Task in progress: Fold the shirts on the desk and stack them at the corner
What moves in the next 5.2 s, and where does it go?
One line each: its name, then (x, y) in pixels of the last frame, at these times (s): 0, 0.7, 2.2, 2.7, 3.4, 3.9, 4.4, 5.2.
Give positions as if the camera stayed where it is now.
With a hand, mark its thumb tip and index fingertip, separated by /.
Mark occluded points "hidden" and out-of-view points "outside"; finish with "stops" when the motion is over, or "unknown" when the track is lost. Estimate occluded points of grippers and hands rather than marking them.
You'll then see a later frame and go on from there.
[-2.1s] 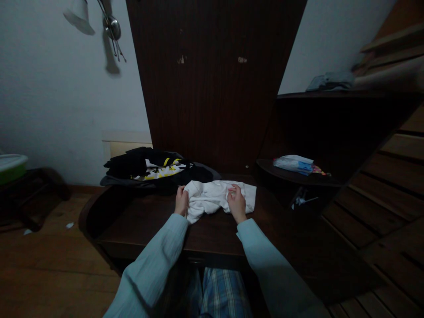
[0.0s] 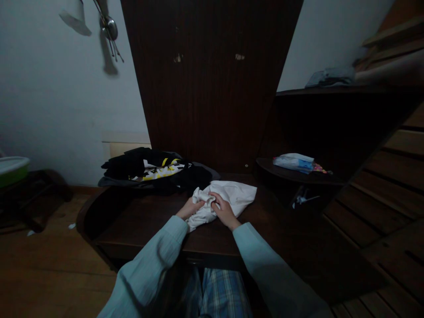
white shirt: (221, 198) (219, 202) (205, 197) (211, 198) (206, 197) (208, 201) (208, 182) (205, 192)
right hand: (212, 203)/(208, 194) (229, 194)/(236, 183) (284, 192)/(280, 193) (308, 188)/(296, 178) (250, 198)/(255, 195) (259, 191)/(259, 192) (272, 176)/(264, 174) (245, 196)/(241, 190)

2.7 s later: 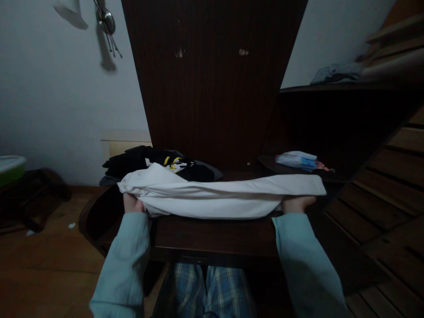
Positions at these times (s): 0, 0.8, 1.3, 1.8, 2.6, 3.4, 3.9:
white shirt: (215, 197) (209, 196) (210, 199) (212, 181) (207, 191) (214, 192) (210, 201)
left hand: (129, 178)/(137, 172) (169, 195)/(165, 192) unknown
right hand: (312, 186)/(299, 176) (253, 196)/(258, 194) (262, 190)/(262, 190) (275, 174)/(267, 173) (247, 194)/(243, 188) (274, 176)/(271, 178) (249, 204)/(251, 191)

